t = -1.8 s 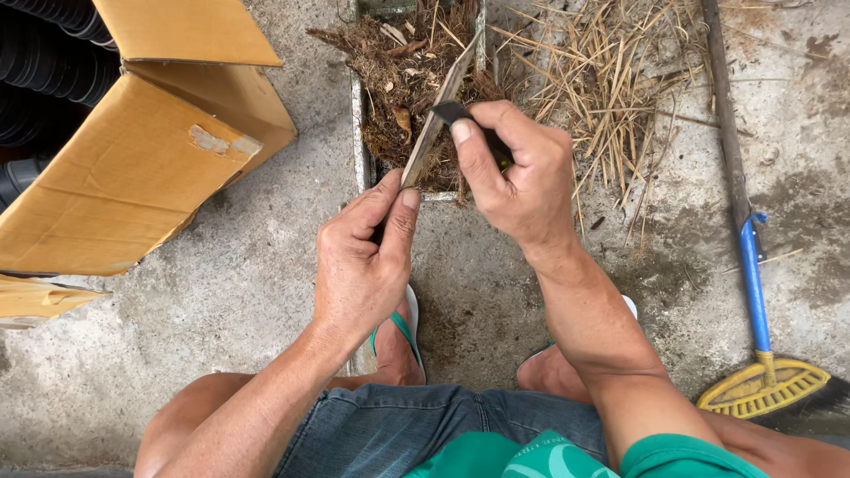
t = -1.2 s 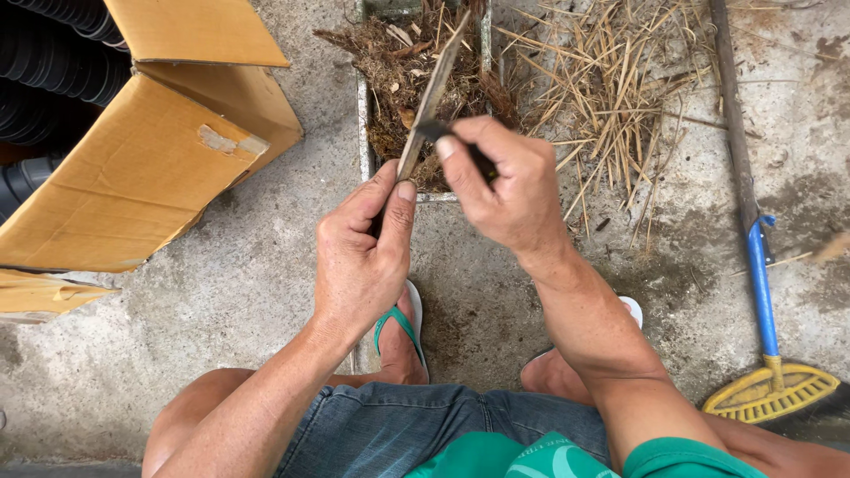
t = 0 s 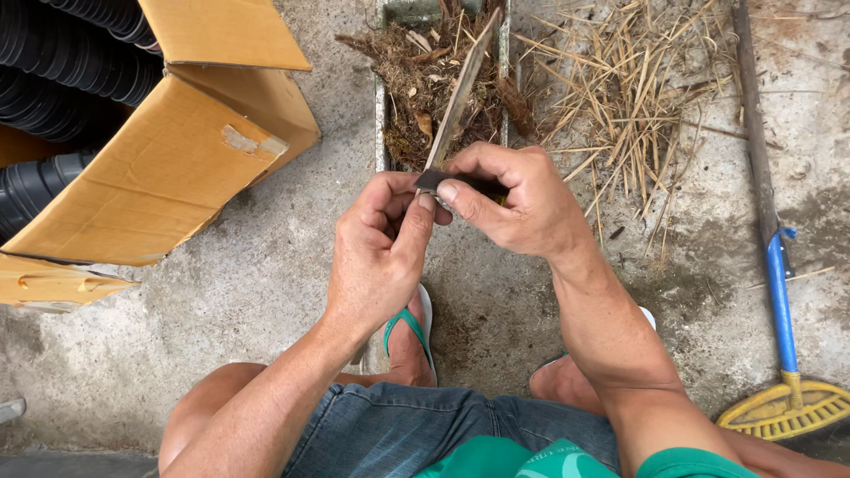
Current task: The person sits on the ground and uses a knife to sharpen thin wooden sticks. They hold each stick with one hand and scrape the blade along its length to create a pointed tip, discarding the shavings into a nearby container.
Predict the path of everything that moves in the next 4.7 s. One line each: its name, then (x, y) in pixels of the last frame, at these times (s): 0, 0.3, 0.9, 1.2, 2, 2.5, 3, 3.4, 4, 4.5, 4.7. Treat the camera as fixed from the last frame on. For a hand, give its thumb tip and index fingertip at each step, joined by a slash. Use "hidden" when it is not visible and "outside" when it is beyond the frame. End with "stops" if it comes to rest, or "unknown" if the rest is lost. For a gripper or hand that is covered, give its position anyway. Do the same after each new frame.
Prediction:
thin wooden stick: (434, 162) (434, 181) (436, 183) (434, 187) (437, 192) (438, 194) (435, 195) (438, 197) (436, 198) (431, 180) (427, 176)
black utility knife: (478, 186) (499, 170) (506, 171) (505, 177) (547, 159) (538, 170) (552, 159) (545, 169) (559, 161) (552, 175) (512, 165)
left hand: (429, 198)/(433, 188) (432, 207)/(437, 199) (433, 205)/(439, 195) (433, 205)/(439, 196) (435, 209)/(439, 201) (434, 211)/(438, 206) (431, 213)/(435, 205) (433, 211)/(437, 207) (429, 215)/(431, 207) (428, 197)/(439, 187) (425, 192)/(433, 177)
right hand: (447, 190)/(448, 182) (463, 174)/(457, 169) (475, 176)/(466, 174) (476, 179)/(465, 179) (527, 124)/(507, 143) (520, 140)/(501, 157) (537, 124)/(517, 146) (533, 130)/(513, 151) (552, 118)/(529, 142) (552, 96)/(525, 99) (501, 129)/(480, 123)

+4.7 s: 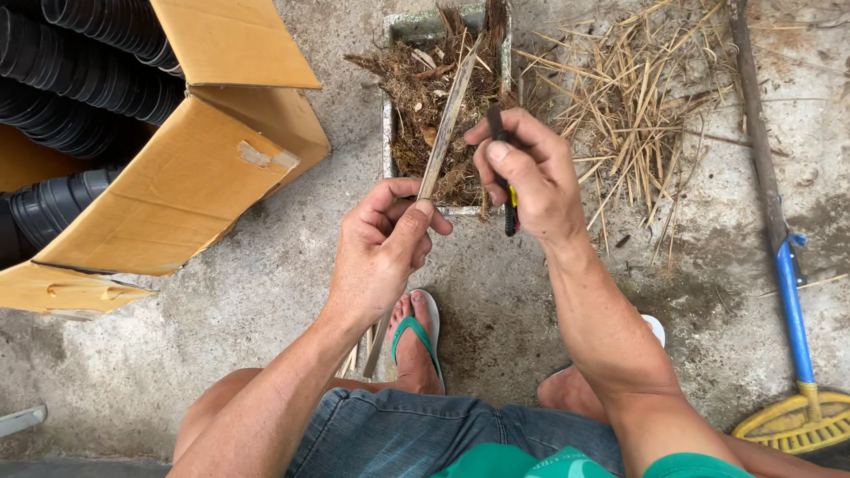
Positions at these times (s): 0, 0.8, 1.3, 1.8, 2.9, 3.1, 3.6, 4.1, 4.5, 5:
thin wooden stick: (426, 191) (435, 225) (442, 216) (448, 239) (463, 252) (449, 240) (457, 264) (444, 247) (471, 269) (463, 260)
black utility knife: (506, 179) (465, 201) (476, 181) (505, 153) (570, 123) (499, 174) (523, 136) (476, 187) (540, 129) (508, 168)
left hand: (425, 206)/(432, 192) (441, 219)/(447, 188) (448, 224)/(449, 196) (459, 238)/(461, 212) (471, 258)/(474, 230) (458, 235)/(462, 212) (469, 260)/(470, 235) (453, 234)/(464, 211) (481, 266)/(493, 245) (473, 256)/(485, 236)
right hand: (495, 146)/(476, 140) (433, 200)/(463, 200) (464, 157)/(468, 176) (490, 140)/(493, 162) (547, 115)/(549, 142) (482, 158)/(493, 174) (514, 131)/(507, 146) (461, 162)/(471, 183) (523, 121)/(525, 143) (493, 147)/(500, 171)

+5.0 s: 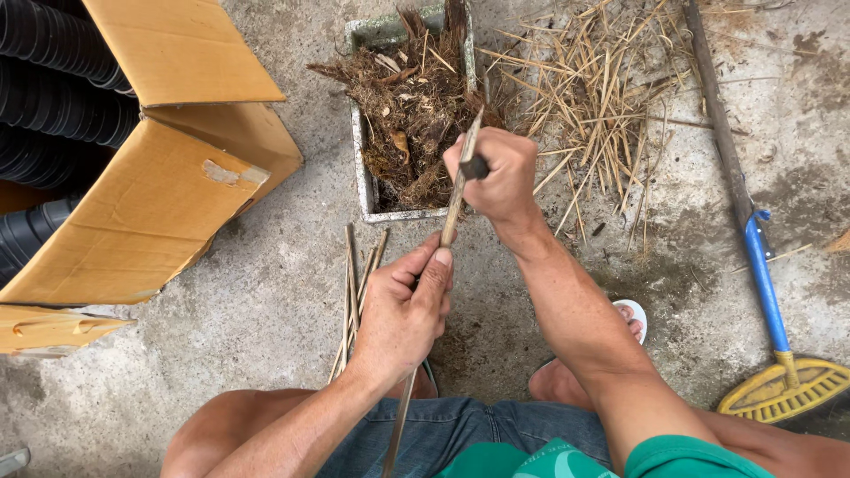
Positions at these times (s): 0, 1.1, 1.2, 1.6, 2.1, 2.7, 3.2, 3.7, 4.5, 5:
thin wooden stick: (438, 263) (456, 231) (472, 212) (498, 180) (462, 156) (441, 184) (456, 177) (475, 161) (422, 172) (445, 235)
black utility knife: (477, 167) (528, 146) (545, 137) (562, 125) (513, 152) (496, 161) (512, 147) (531, 137) (437, 197) (472, 158)
left hand: (447, 259)/(459, 237) (453, 264)/(460, 240) (460, 272)/(472, 256) (464, 278)/(475, 266) (441, 247)/(449, 230) (426, 234)/(432, 233) (405, 232)/(428, 254) (438, 258)/(465, 260) (423, 241)/(435, 220) (445, 272)/(454, 257)
right hand: (460, 147)/(469, 170) (500, 130)/(483, 134) (521, 113)/(500, 120) (555, 84)/(529, 86) (474, 141)/(457, 142) (450, 158)/(436, 159) (472, 139)/(456, 141) (499, 114)/(479, 118) (410, 181)/(438, 193) (465, 137)/(469, 160)

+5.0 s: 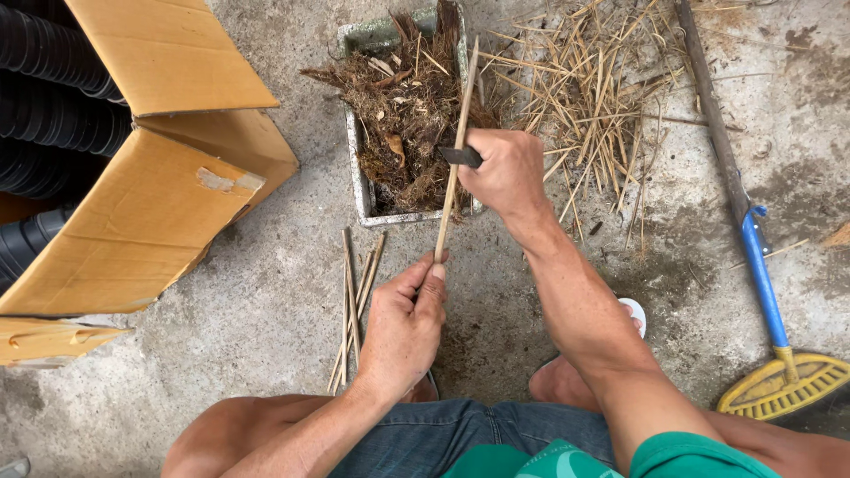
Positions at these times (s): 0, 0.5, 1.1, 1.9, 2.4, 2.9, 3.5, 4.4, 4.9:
thin wooden stick: (442, 236) (475, 268) (457, 215) (435, 226) (440, 227) (420, 201) (288, 202) (301, 215) (305, 215)
black utility knife: (469, 158) (562, 105) (512, 139) (478, 163) (479, 168) (488, 169) (426, 230) stops
left hand: (443, 273)/(452, 258) (467, 304)/(476, 295) (457, 270)/(456, 253) (432, 258)/(450, 242) (433, 258)/(451, 245) (434, 254)/(442, 229) (348, 219)/(349, 194) (362, 225)/(363, 200) (366, 225)/(363, 196)
right hand: (461, 137)/(466, 160) (543, 101)/(542, 115) (486, 112)/(459, 125) (446, 153)/(417, 160) (445, 160)/(415, 165) (462, 162)/(433, 114) (404, 246)/(383, 202) (401, 239)/(378, 199) (396, 238)/(380, 198)

